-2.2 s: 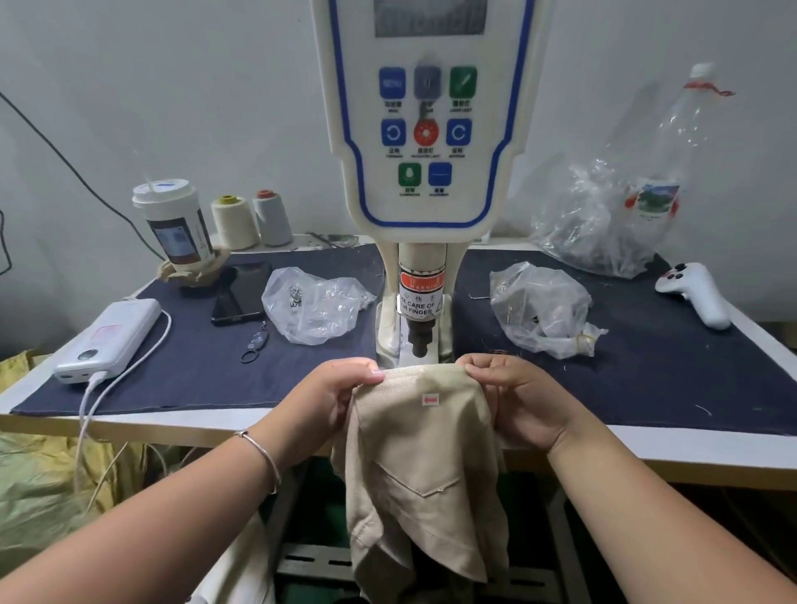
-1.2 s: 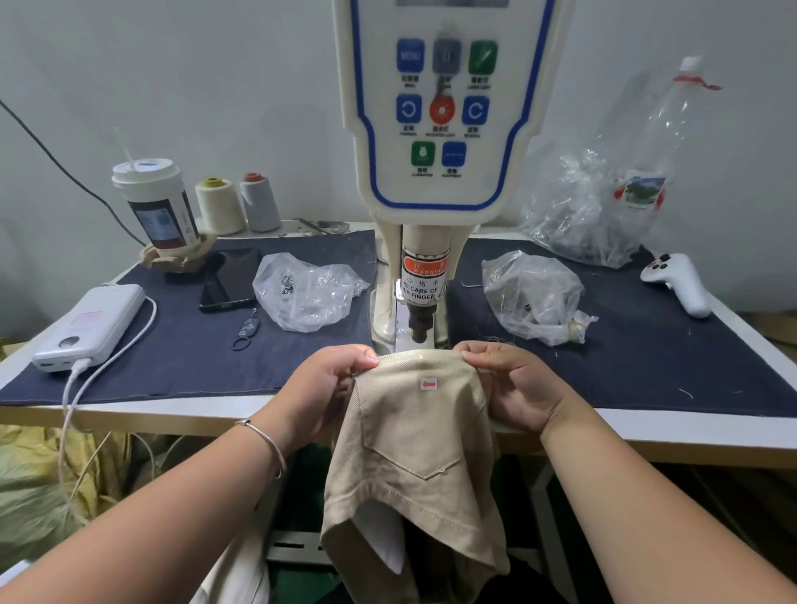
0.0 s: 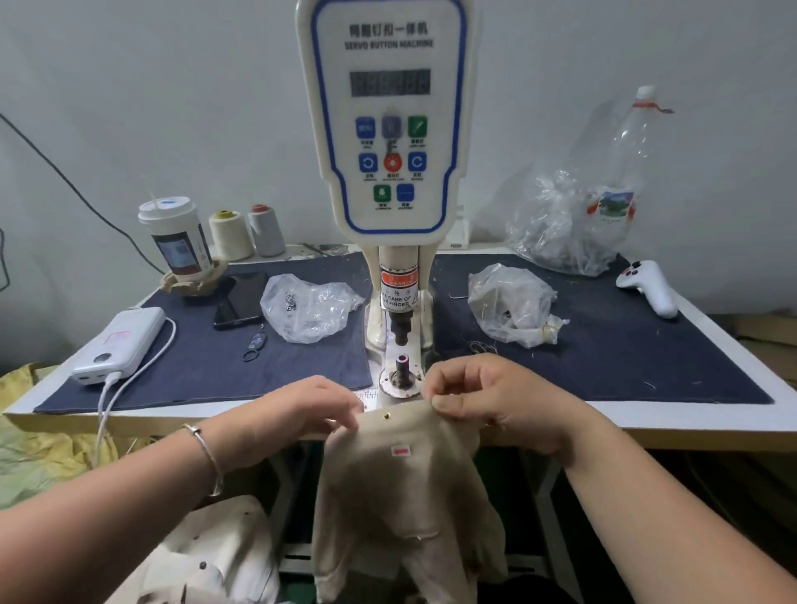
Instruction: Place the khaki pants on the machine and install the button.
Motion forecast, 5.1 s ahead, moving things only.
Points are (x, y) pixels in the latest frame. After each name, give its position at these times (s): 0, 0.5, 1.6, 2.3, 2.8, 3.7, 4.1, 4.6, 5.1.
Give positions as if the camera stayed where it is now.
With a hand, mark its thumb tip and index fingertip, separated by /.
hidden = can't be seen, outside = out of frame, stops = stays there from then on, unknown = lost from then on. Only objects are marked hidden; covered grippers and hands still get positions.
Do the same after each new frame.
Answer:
khaki shorts with pointed pockets: (405, 504) (430, 581) (473, 552) (313, 444) (316, 425) (320, 426) (322, 435) stops
left hand: (365, 417)/(343, 426) (412, 445)/(408, 456) (461, 470)/(424, 454) (308, 317)/(327, 324) (337, 356)/(340, 359) stops
right hand: (426, 404)/(430, 407) (458, 449)/(428, 399) (453, 392)/(446, 398) (532, 329)/(519, 326) (498, 318)/(508, 317) (513, 310)/(511, 320) (416, 343)/(410, 350) (400, 347)/(402, 351) (403, 345)/(395, 347)

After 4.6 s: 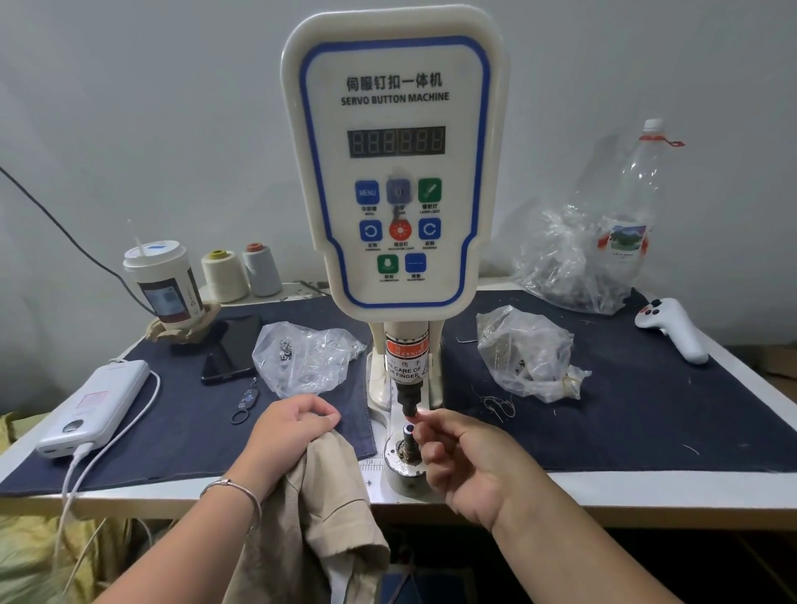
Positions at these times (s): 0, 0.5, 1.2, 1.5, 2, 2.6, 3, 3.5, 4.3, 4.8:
khaki shorts with pointed pockets: (318, 523) (320, 526) (316, 534) (331, 521) (332, 519) (320, 548) (308, 561) (304, 541) (306, 554) (311, 557)
small metal button stud: hidden hidden hidden hidden hidden hidden (462, 459) (527, 441) (437, 415) (408, 419)
left hand: (335, 418)/(338, 420) (335, 418)/(338, 421) (323, 430)/(333, 424) (330, 425)/(341, 414) (321, 424)/(333, 418) (315, 421)/(310, 435) (338, 422)/(339, 427) stops
right hand: (408, 418)/(412, 424) (414, 419)/(403, 419) (296, 355)/(282, 356) (300, 350)/(300, 340) (305, 351)/(301, 340) (301, 345)/(292, 353) (459, 460)/(459, 476) (530, 430)/(522, 441) (438, 420)/(439, 421) (406, 420)/(410, 419)

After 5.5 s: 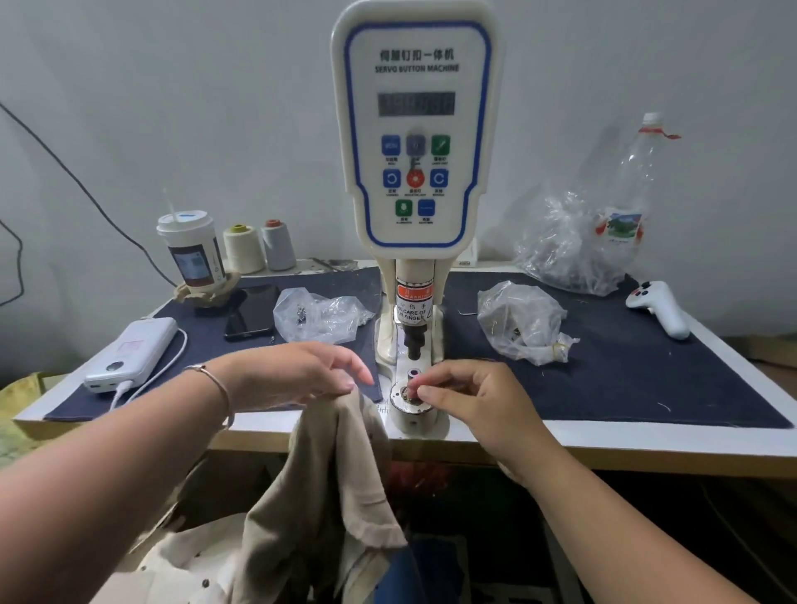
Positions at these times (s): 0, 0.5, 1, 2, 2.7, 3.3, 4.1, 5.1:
khaki shorts with pointed pockets: (330, 498) (409, 551) (448, 517) (407, 462) (408, 463) (408, 466) outside hidden
left hand: (351, 387)/(369, 390) (396, 415)/(427, 385) (394, 415)/(370, 417) (384, 379)/(363, 388) (381, 381)/(357, 387) (381, 380)/(361, 387) (446, 463)/(430, 474) (486, 603)/(535, 398)
right hand: (418, 391)/(410, 383) (426, 445)/(438, 448) (484, 401)/(490, 415) (453, 377)/(466, 384) (453, 379)/(463, 387) (456, 377)/(465, 385) (458, 459)/(461, 476) (540, 379)/(530, 417)

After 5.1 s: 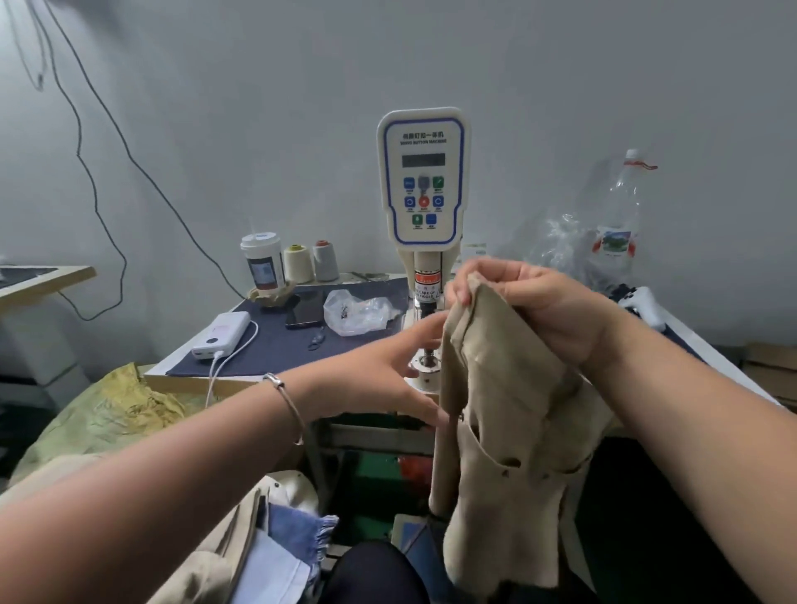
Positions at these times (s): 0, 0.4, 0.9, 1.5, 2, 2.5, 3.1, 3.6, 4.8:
khaki shorts with pointed pockets: (511, 430) (499, 441) (411, 433) (437, 463) (316, 384) (41, 572) outside (222, 447) (222, 447)
left hand: (451, 417)/(479, 310) (477, 325)/(495, 317) (346, 345)/(326, 344) (314, 402)/(276, 425) (7, 432)/(69, 364) unknown
right hand: (467, 283)/(461, 298) (501, 244)/(483, 260) (476, 318)/(470, 343) (568, 351)/(566, 352) (432, 263)/(415, 254) (54, 302)/(48, 279) outside (433, 416)/(441, 423) outside

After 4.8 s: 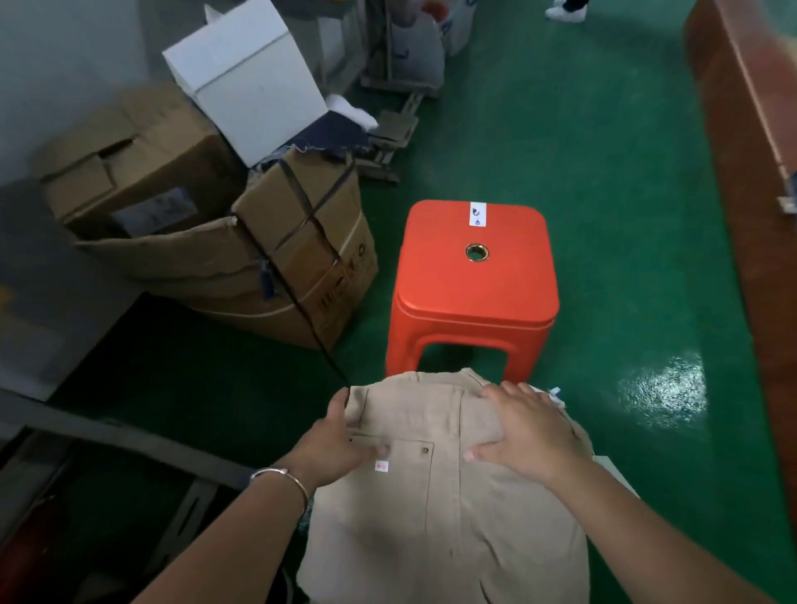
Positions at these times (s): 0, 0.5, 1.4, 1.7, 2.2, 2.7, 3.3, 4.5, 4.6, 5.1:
khaki shorts with square pockets: (448, 486) (444, 492) hidden hidden hidden outside hidden hidden hidden hidden
left hand: (388, 447)/(345, 382) (361, 497)/(373, 476) unknown
right hand: (462, 446)/(471, 387) (530, 461)/(510, 444) unknown

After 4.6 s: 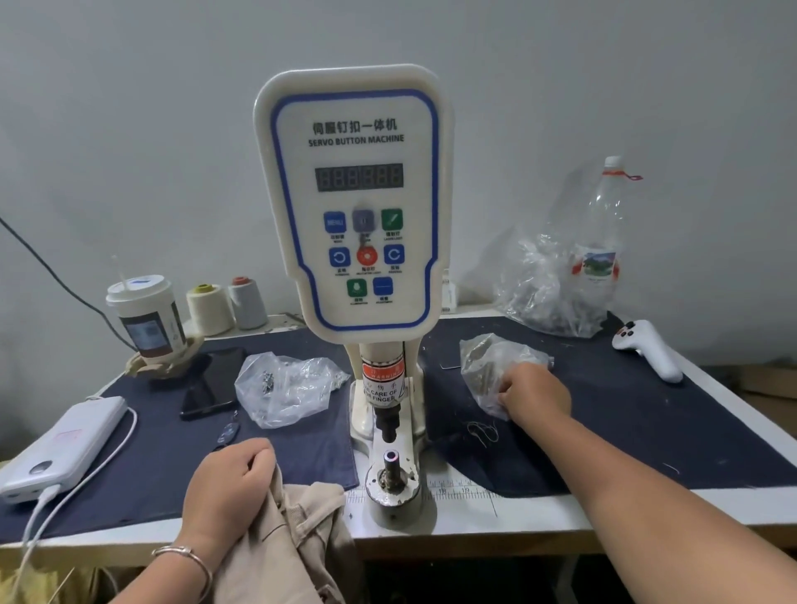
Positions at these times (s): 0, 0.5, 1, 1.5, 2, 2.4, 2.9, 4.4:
khaki shorts with square pockets: (293, 548) (289, 549) (292, 557) (289, 559) (292, 554) (293, 567) (287, 571) (276, 545)
small metal button cap: hidden hidden hidden hidden (494, 387) (397, 433) (388, 443) hidden
left hand: (261, 453)/(262, 480) (256, 457)/(262, 479) (258, 451)/(264, 476) (255, 453)/(265, 476) (256, 454)/(258, 481) (255, 453)/(257, 481) (255, 453)/(255, 481) (252, 453)/(242, 475)
right hand: (499, 395)/(508, 395) (511, 391)/(503, 391) (513, 387)/(507, 388) (516, 388)/(508, 396) (497, 395)/(492, 391) (398, 437)/(395, 427) (399, 440)/(395, 428) (270, 386)/(266, 390)

